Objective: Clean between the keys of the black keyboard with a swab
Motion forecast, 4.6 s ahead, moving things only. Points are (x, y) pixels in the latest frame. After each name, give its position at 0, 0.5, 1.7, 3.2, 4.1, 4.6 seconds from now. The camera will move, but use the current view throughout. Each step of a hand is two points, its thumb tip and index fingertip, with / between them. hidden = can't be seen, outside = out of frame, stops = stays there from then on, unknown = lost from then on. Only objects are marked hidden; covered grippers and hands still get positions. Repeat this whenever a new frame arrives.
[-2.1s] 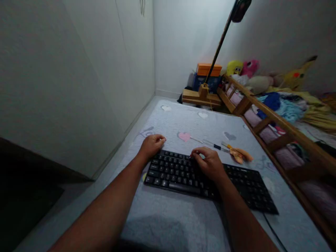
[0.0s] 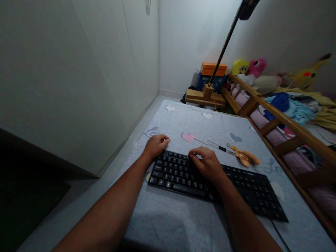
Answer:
white cotton swab: (194, 155) (194, 153) (188, 156) (184, 154) stops
right hand: (192, 156)/(188, 157) (192, 154)/(188, 155) (187, 157)/(183, 157) (182, 155)/(178, 155) (181, 151)/(177, 154) (182, 150)/(177, 153)

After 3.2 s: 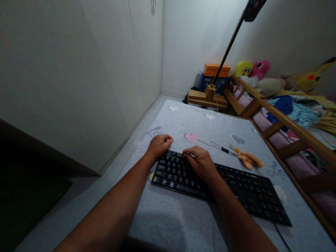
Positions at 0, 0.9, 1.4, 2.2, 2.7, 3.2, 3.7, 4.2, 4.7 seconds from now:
white cotton swab: (187, 154) (187, 151) (187, 152) (182, 152) (182, 152) (182, 150) (178, 150) stops
right hand: (186, 155)/(182, 155) (185, 151)/(181, 154) (185, 151)/(181, 153) (181, 153)/(176, 154) (181, 151)/(177, 153) (180, 149)/(175, 152) (177, 150)/(171, 152) (176, 150)/(171, 152) (175, 152)/(171, 153)

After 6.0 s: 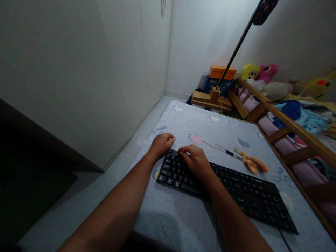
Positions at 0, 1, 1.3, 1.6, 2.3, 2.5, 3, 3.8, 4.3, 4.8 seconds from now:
white cotton swab: (183, 153) (188, 153) (189, 152) (188, 152) (188, 152) (188, 152) (188, 153) (189, 155) (193, 154) (194, 153)
right hand: (181, 153)/(177, 153) (186, 153)/(182, 154) (187, 152)/(183, 153) (187, 151)/(183, 153) (187, 152)/(182, 153) (187, 152)/(182, 153) (186, 154)/(182, 155) (187, 155)/(183, 155) (191, 154)/(187, 156) (192, 153)/(188, 154)

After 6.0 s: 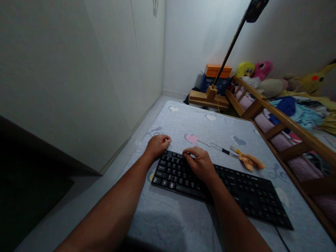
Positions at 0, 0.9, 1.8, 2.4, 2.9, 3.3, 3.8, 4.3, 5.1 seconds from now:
white cotton swab: (187, 154) (190, 153) (193, 158) (193, 157) (192, 158) (193, 158) (193, 158) (194, 158) (197, 157)
right hand: (185, 155)/(182, 156) (189, 153)/(184, 155) (192, 159)/(187, 159) (193, 158)/(188, 158) (193, 159)/(188, 159) (193, 159)/(188, 159) (193, 160)/(188, 160) (193, 158)/(187, 159) (195, 157)/(190, 157)

